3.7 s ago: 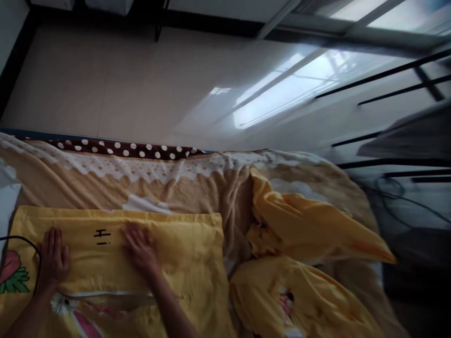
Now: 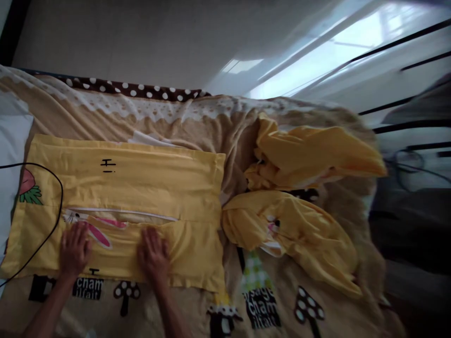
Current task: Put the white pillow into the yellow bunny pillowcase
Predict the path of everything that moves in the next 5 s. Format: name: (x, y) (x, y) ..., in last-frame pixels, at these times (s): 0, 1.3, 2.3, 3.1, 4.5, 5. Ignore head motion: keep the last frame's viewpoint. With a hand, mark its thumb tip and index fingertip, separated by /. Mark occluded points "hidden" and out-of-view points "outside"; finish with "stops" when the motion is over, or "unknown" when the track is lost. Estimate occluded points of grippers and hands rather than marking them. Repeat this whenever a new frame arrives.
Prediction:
yellow bunny pillowcase: (121, 212) (125, 214) (123, 206) (122, 199) (125, 200) (128, 198)
left hand: (87, 240)/(86, 224) (43, 242)/(35, 227) unknown
right hand: (140, 247)/(141, 232) (192, 275)/(200, 258) (138, 177)/(148, 164) (139, 178)/(148, 165) (195, 175)/(204, 164) (152, 189)/(157, 175)

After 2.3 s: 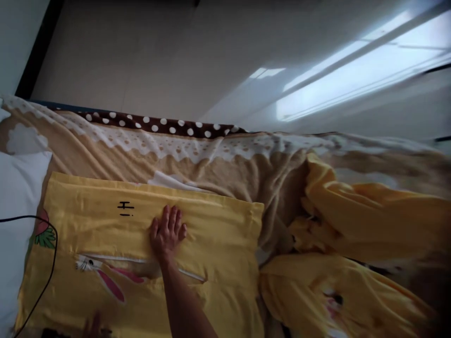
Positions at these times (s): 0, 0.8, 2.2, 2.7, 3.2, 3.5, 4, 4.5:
yellow bunny pillowcase: (140, 258) (139, 252) (142, 253) (146, 251) (147, 258) (146, 258) (143, 256) (146, 270)
right hand: (157, 220)/(169, 208) (158, 222)/(170, 209) (226, 226)/(239, 213) (173, 236)/(180, 221) (220, 254)/(232, 241) (220, 253)/(233, 240) (223, 251)/(237, 239) (118, 315)/(118, 290)

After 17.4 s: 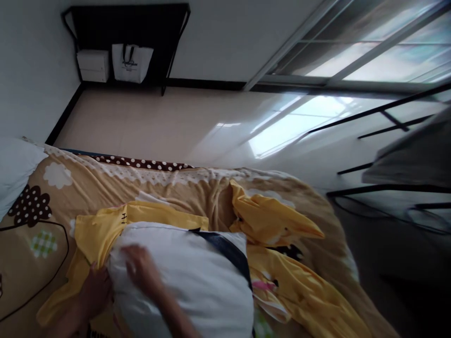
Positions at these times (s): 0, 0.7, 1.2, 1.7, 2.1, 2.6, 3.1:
yellow bunny pillowcase: (102, 244) (110, 238) (107, 239) (102, 250) (105, 243) (105, 248) (106, 251)
white pillow with navy stripe: (183, 282) (174, 287) (172, 288) (164, 296) (170, 285) (171, 291) hidden
left hand: (109, 286)/(117, 282) (115, 244)/(116, 246) (116, 241)/(115, 245) (133, 244)/(135, 244) (116, 255)/(116, 255) (132, 249)/(133, 252) (106, 301)/(106, 295)
right hand: (125, 262)/(123, 246) (122, 253)/(118, 251) (142, 262)/(144, 232) (128, 263)/(125, 259) (154, 270)/(158, 239) (144, 254)/(140, 247) unknown

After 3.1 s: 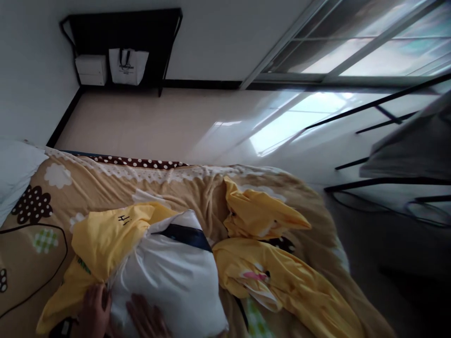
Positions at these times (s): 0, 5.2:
yellow bunny pillowcase: (106, 246) (138, 289)
left hand: (106, 292)/(106, 287) (114, 308)/(117, 305)

